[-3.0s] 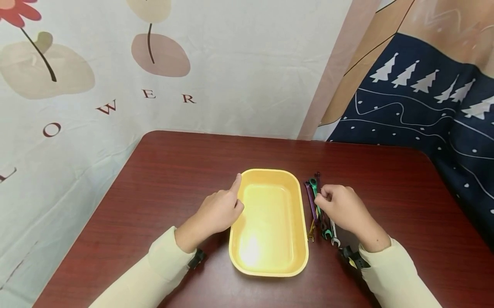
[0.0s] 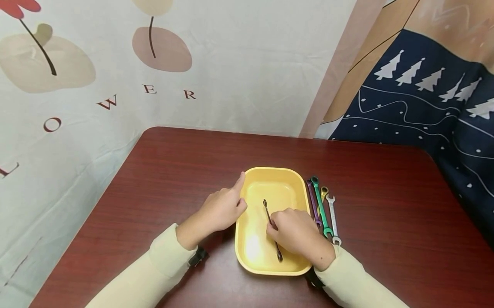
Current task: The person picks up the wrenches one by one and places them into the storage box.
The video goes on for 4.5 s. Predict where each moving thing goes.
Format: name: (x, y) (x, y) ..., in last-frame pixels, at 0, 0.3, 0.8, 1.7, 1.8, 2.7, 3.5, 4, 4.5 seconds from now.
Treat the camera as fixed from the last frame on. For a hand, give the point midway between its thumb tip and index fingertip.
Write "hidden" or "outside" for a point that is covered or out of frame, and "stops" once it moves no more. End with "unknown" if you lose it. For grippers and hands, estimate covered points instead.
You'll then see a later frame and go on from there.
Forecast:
right hand: (268, 230) (270, 232) (270, 232) (269, 230) (269, 230) (271, 228) (266, 226) (269, 220) (280, 210)

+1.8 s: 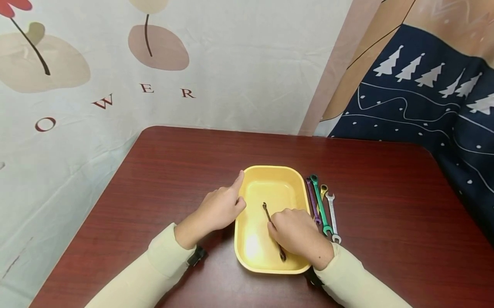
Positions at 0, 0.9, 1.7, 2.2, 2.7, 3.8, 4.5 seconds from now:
right hand: (269, 229) (270, 227) (265, 225) (268, 219) (279, 209) (309, 188) (313, 194)

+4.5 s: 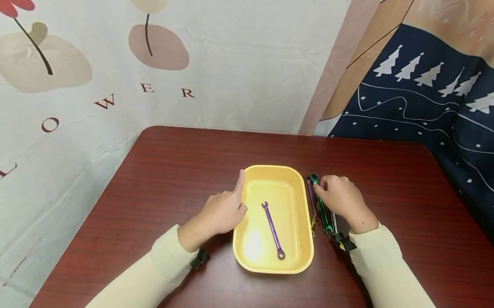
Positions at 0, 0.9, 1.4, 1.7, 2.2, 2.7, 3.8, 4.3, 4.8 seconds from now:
right hand: (313, 193) (314, 199) (313, 201) (314, 203) stops

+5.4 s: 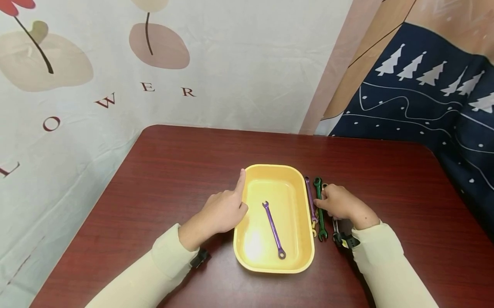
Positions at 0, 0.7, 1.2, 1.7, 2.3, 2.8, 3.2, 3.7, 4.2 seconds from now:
green ratchet wrench: (320, 210) (321, 208) (321, 205) (320, 202) (318, 202) (313, 202) (308, 205) (293, 209) (282, 215)
right hand: (313, 206) (314, 205) (316, 200) (315, 199) (313, 199) (308, 200) (303, 203) (289, 207) (277, 213)

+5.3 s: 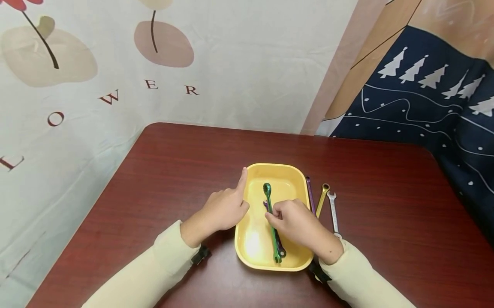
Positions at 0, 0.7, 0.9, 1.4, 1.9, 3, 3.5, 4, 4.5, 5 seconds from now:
right hand: (266, 222) (265, 226) (266, 226) (269, 231) (269, 227) (264, 223) (269, 213) (282, 197) (293, 189) (302, 184)

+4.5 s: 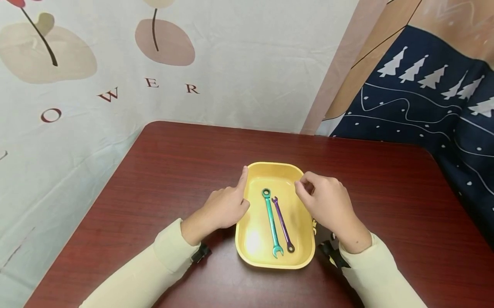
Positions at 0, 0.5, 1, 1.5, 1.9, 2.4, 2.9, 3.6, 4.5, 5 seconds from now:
right hand: (292, 187) (301, 182) (311, 180) (308, 185) (308, 192) (306, 197) (306, 198) (305, 203) (305, 203) (311, 201)

